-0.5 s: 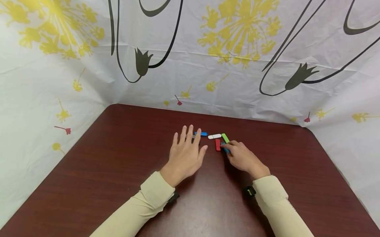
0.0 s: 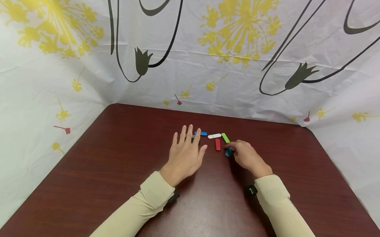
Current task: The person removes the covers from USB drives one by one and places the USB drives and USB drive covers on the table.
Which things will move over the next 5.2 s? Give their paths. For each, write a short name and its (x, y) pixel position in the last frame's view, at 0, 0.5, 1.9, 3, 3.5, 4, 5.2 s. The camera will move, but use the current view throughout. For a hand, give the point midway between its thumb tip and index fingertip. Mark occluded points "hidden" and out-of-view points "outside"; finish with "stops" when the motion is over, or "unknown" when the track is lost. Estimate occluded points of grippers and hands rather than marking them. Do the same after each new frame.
teal USB drive: (229, 151) (235, 153) (240, 144) (229, 151) (229, 152) (229, 152) (250, 145)
teal USB drive cover: (227, 155) (229, 153) (231, 142) (220, 150) (220, 150) (219, 150) (207, 138)
right hand: (234, 150) (238, 156) (242, 146) (231, 151) (230, 153) (230, 152) (254, 148)

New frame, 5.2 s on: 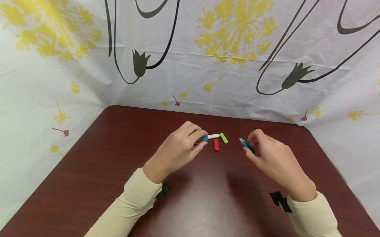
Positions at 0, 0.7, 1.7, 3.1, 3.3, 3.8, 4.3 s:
teal USB drive: (247, 145) hidden hidden (243, 186) stops
teal USB drive cover: (204, 138) (209, 144) (210, 145) hidden hidden hidden (236, 184)
left hand: (210, 139) (214, 144) (215, 147) (238, 184) (238, 186) (240, 188) (236, 163)
right hand: (251, 148) (246, 178) (246, 187) (250, 143) stops

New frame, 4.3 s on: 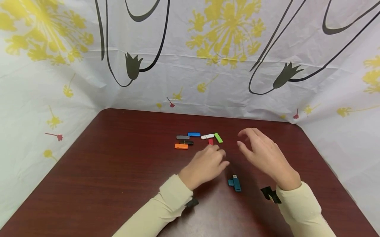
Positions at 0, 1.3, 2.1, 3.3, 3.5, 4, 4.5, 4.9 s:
black USB drive: (188, 142) (188, 142) (188, 142) (188, 130) (192, 126) (208, 126) (216, 141) (218, 143)
black USB drive cover: (181, 142) (181, 142) hidden (183, 132) (184, 128) (198, 128) (207, 141) (208, 143)
left hand: (229, 162) (185, 132) (186, 141) (187, 133) (190, 129) (204, 129) (211, 141) (212, 142)
right hand: (243, 141) (240, 141) (238, 141) (238, 140) (237, 138) (233, 132) (220, 143) (220, 145)

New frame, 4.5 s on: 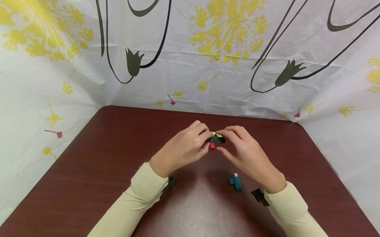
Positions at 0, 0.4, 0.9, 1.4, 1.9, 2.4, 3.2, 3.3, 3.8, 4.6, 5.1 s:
black USB drive: (218, 140) (220, 141) (221, 140) (221, 141) (221, 142) (222, 141) (223, 141) (224, 140) (226, 140) (221, 164) hidden
right hand: (222, 142) (222, 143) (223, 142) (222, 143) (222, 144) (224, 143) (225, 141) (227, 141) (228, 141) (224, 165) (225, 177)

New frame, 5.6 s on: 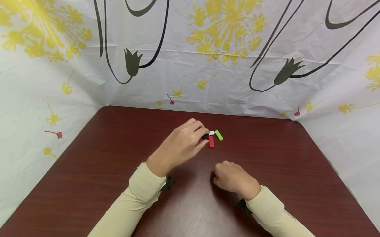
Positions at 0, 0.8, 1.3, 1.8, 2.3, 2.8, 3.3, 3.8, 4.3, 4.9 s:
black USB drive cover: (205, 137) (205, 137) (206, 141) (211, 160) (215, 176) stops
right hand: (224, 181) (226, 182) (225, 167) (234, 152) (235, 151) (235, 152) (236, 151) (238, 147) (234, 142) (225, 137)

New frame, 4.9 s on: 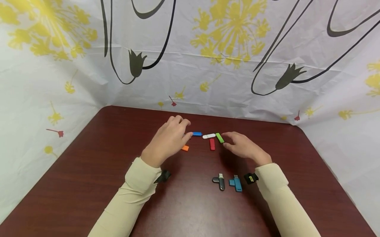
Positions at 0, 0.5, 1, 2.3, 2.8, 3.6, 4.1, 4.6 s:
lime green USB drive: (220, 138) (220, 137) (222, 140) (226, 148) (225, 143) (215, 130) (211, 133) (210, 133)
left hand: (194, 131) (195, 133) (194, 133) (193, 133) (192, 129) (207, 131) (209, 135) (208, 134)
right hand: (226, 139) (223, 144) (226, 145) (232, 148) (232, 146) (223, 133) (218, 135) (215, 135)

